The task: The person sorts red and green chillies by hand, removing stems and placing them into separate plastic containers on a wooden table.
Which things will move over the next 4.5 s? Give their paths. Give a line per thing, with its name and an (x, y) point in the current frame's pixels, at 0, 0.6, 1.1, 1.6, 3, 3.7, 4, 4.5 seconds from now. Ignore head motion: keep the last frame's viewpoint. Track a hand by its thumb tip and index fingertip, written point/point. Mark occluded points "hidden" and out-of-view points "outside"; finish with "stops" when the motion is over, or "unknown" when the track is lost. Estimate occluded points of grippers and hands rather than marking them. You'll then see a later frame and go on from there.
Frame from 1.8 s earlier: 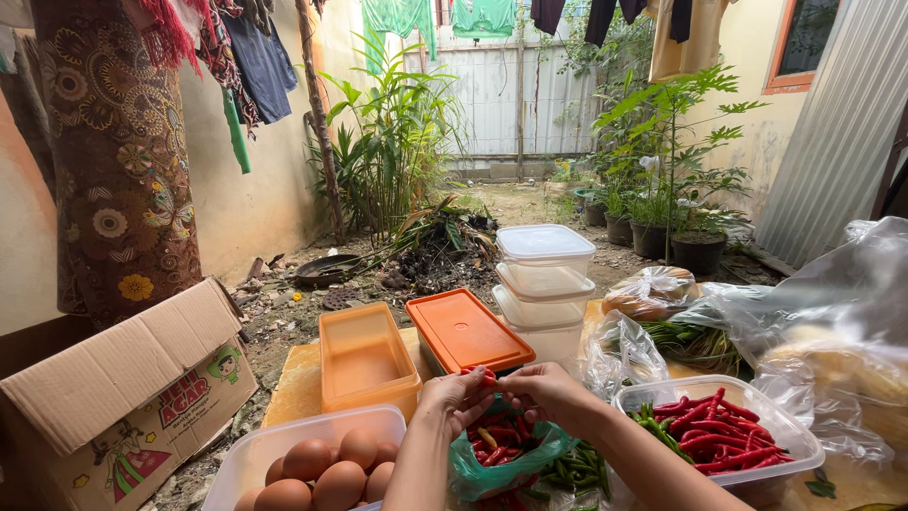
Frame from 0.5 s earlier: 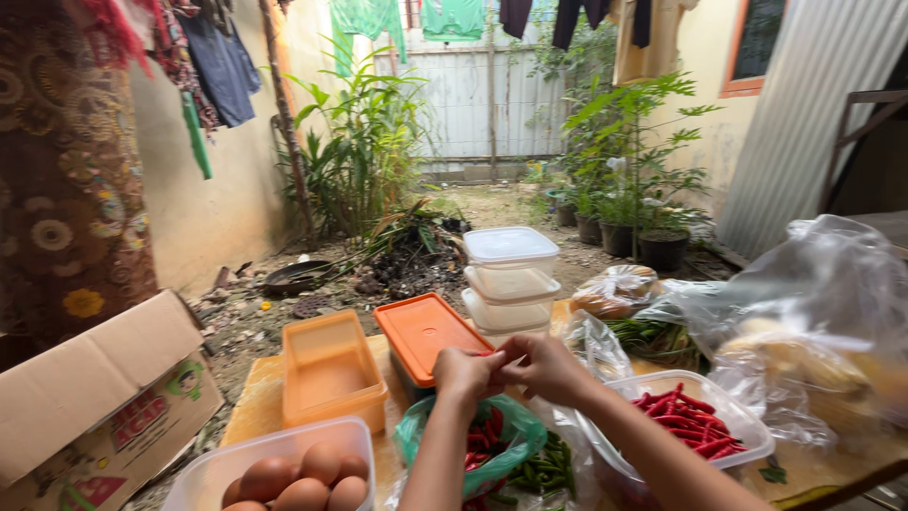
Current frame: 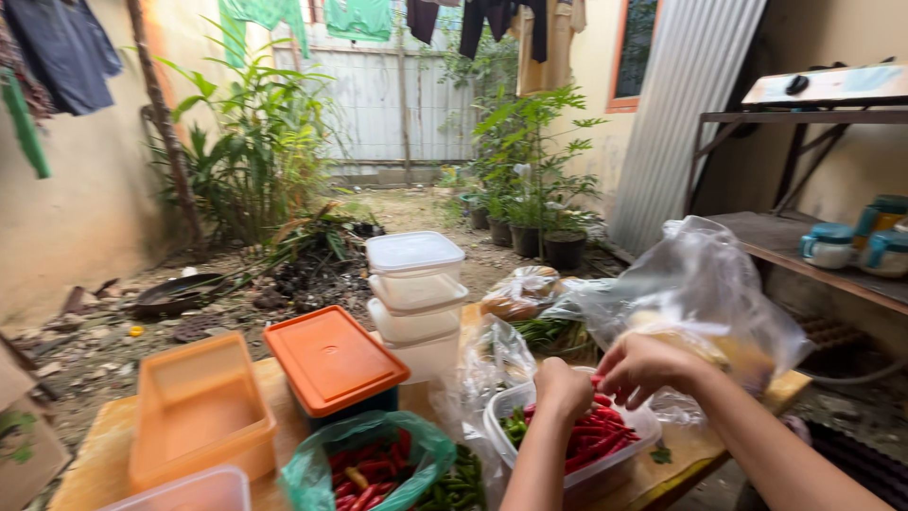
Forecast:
green plastic bag of chillies: (366, 468) (366, 468) (366, 468) (371, 489) stops
few small red chillies: (594, 382) (608, 411) hidden hidden hidden hidden hidden hidden
few small red chillies: hidden hidden hidden hidden (393, 425) (378, 414) (379, 410) (374, 398)
left hand: (580, 376)/(578, 382) (591, 426)/(602, 424) (477, 392)/(486, 390) (357, 497)/(368, 463) (372, 430)/(373, 430) (369, 411)/(369, 413) (372, 406)/(369, 408) (360, 395)/(361, 401)
right hand: (602, 386)/(598, 385) (633, 429)/(634, 421) (616, 386)/(613, 373) (402, 441)/(388, 442) (402, 432)/(407, 433) (394, 427)/(397, 413) (391, 419)/(405, 402) (392, 408)/(399, 394)

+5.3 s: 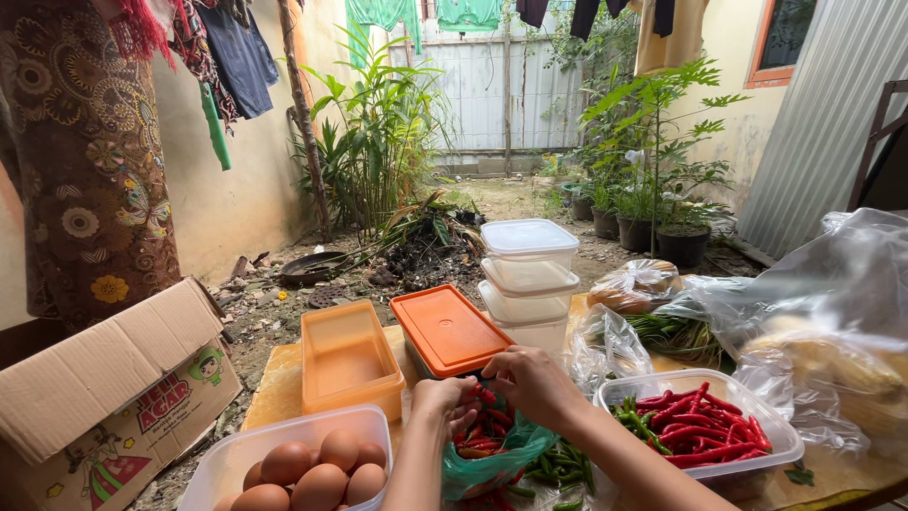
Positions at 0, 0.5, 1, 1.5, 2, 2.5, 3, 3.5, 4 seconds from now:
green plastic bag of chillies: (494, 446) (494, 446) (494, 446) (494, 446) (494, 446) (488, 427) (493, 436) (489, 441) (483, 451)
few small red chillies: (482, 393) (494, 370) (500, 373) (667, 368) (746, 424) hidden hidden hidden hidden
left hand: (473, 377)/(475, 384) (486, 362)/(489, 367) (498, 359)/(489, 362) (642, 333)/(630, 364) (546, 362)/(534, 368) (496, 421)/(496, 414) (487, 437)/(492, 426) (471, 405)/(473, 400) (466, 411)/(467, 404)
right hand: (495, 383)/(490, 375) (506, 365)/(509, 366) (524, 401)/(519, 357) (657, 357)/(652, 364) (739, 422)/(738, 410) (525, 395)/(507, 397) (513, 399)/(511, 393) (502, 395)/(493, 382) (478, 394)/(476, 402)

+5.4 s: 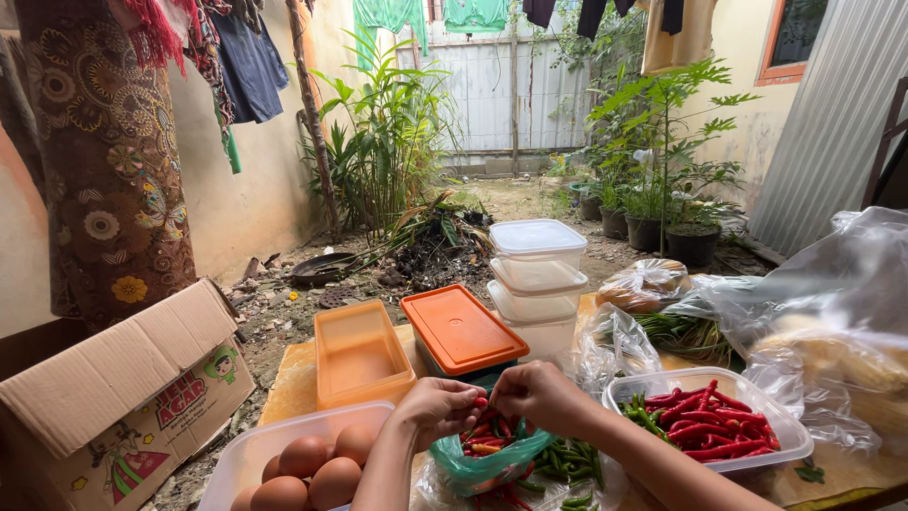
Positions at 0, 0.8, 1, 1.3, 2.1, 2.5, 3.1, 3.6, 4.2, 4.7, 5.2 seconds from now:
handful of red chillies: (480, 403) (468, 448) (467, 436) (487, 396) (495, 399) (458, 382) (464, 420) (468, 381) (468, 375) (470, 340) (454, 408)
left hand: (476, 391)/(482, 396) (484, 454)/(475, 458) (472, 429)/(469, 429) (480, 398)/(479, 401) (500, 388)/(501, 384) (444, 369)/(455, 372) (473, 388)/(474, 403) (479, 368)/(481, 379) (478, 364)/(476, 376) (484, 335)/(481, 342) (457, 383)/(460, 394)
right hand: (501, 407)/(501, 408) (502, 473)/(491, 438) (510, 456)/(498, 433) (510, 408)/(499, 394) (500, 416)/(509, 391) (503, 405)/(502, 382) (498, 417)/(500, 410) (484, 394)/(491, 400) (489, 390)/(484, 396) (500, 409)/(504, 413) (474, 445)/(476, 431)

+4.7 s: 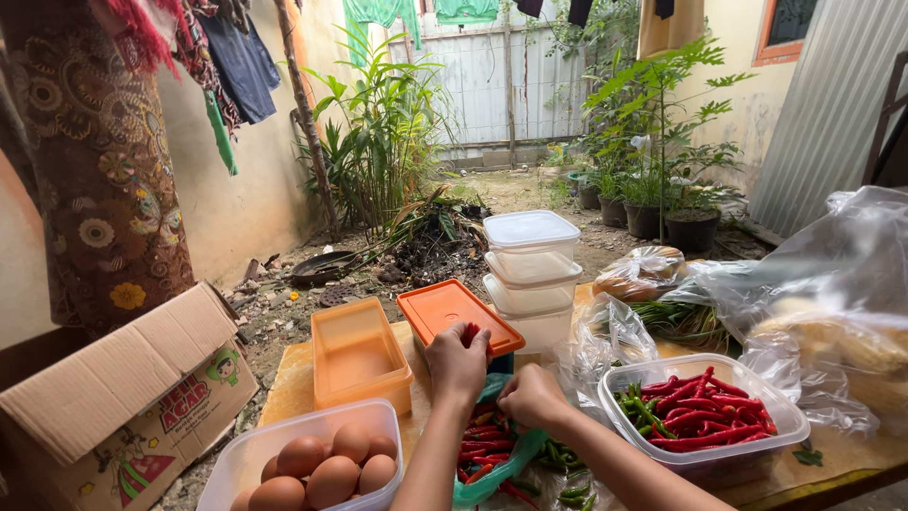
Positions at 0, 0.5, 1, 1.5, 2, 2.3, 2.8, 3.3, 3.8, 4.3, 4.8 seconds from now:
green plastic bag of chillies: (494, 447) (497, 435) (469, 412) stops
handful of red chillies: (470, 335) (456, 402) (451, 406) (479, 404) (485, 393) (484, 378) (465, 395) (594, 363) (644, 366) (638, 359) (568, 384)
left hand: (484, 329)/(481, 336) (459, 378)/(461, 389) (459, 381)/(459, 390) (498, 383)/(495, 389) (498, 371)/(501, 380) (501, 370)/(499, 378) (477, 370)/(475, 382) (601, 343)/(603, 352) (640, 347)/(641, 355) (619, 336)/(632, 351) (572, 366)/(576, 373)
right hand: (501, 403)/(506, 407) (476, 440)/(478, 425) (498, 401)/(493, 393) (497, 373)/(502, 375) (499, 361)/(500, 361) (517, 358)/(517, 363) (498, 394)/(503, 384) (696, 367)/(694, 360) (729, 372)/(718, 366) (717, 378)/(709, 368) (726, 393)/(729, 382)

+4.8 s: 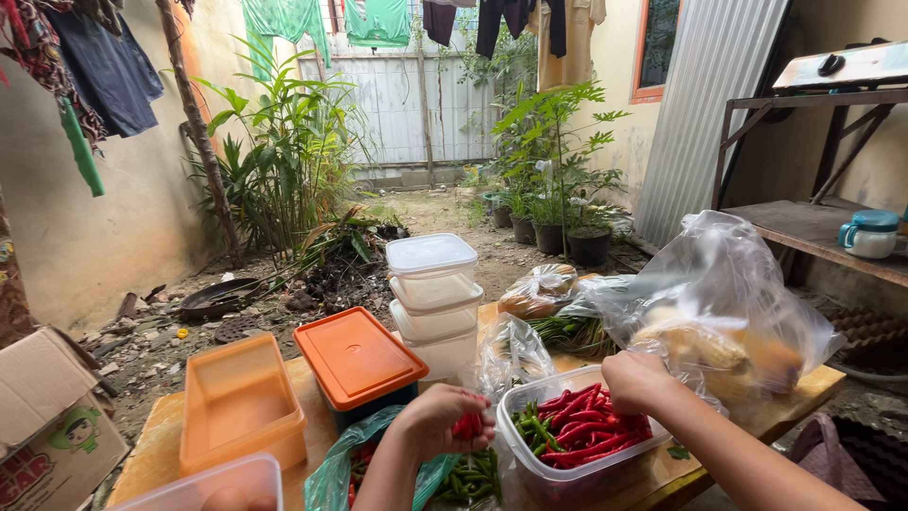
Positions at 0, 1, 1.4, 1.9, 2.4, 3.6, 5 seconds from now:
handful of red chillies: (467, 424) (456, 451) (450, 461) (470, 469) stops
small bunch of red chillies: hidden (622, 375) (481, 424) hidden hidden hidden hidden
left hand: (481, 395)/(486, 402) (471, 430)/(476, 424) (468, 437)/(473, 440) (458, 441)/(452, 427) (603, 413)/(610, 406) (481, 383)/(481, 379) (606, 431)/(619, 429)
right hand: (623, 406)/(626, 394) (616, 375)/(614, 378) (471, 415)/(479, 427) (511, 409)/(518, 411) (633, 429)/(643, 425) (580, 397)/(582, 388) (649, 417)/(650, 408)

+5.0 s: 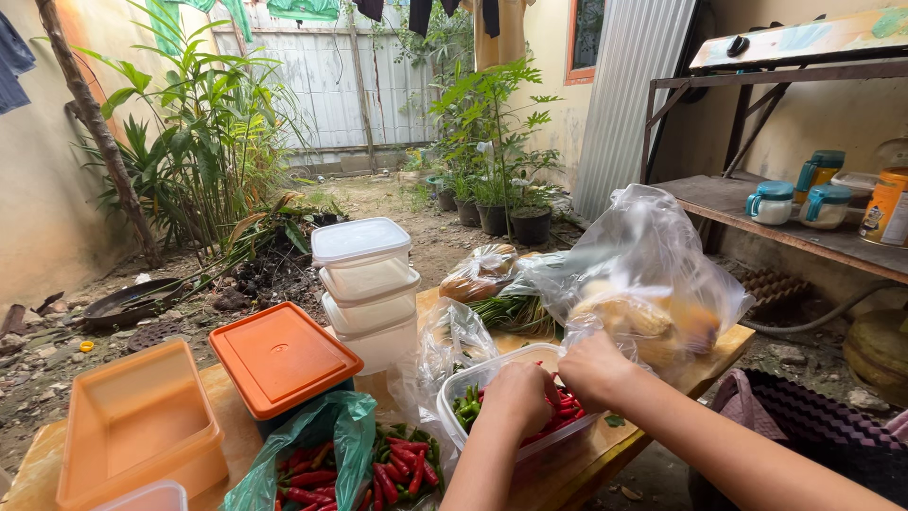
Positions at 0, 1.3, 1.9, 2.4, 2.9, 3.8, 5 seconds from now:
left hand: (545, 409)/(557, 405) (394, 391)/(404, 382) (450, 376)/(450, 375) (418, 394)/(420, 402) (385, 441)/(382, 433) (443, 400)/(445, 404) (372, 429)/(369, 416)
right hand: (586, 391)/(586, 382) (420, 392)/(416, 385) (589, 412)/(577, 405) (577, 400)/(570, 393) (541, 387)/(523, 378) (478, 433)/(462, 410) (409, 409)/(404, 406)

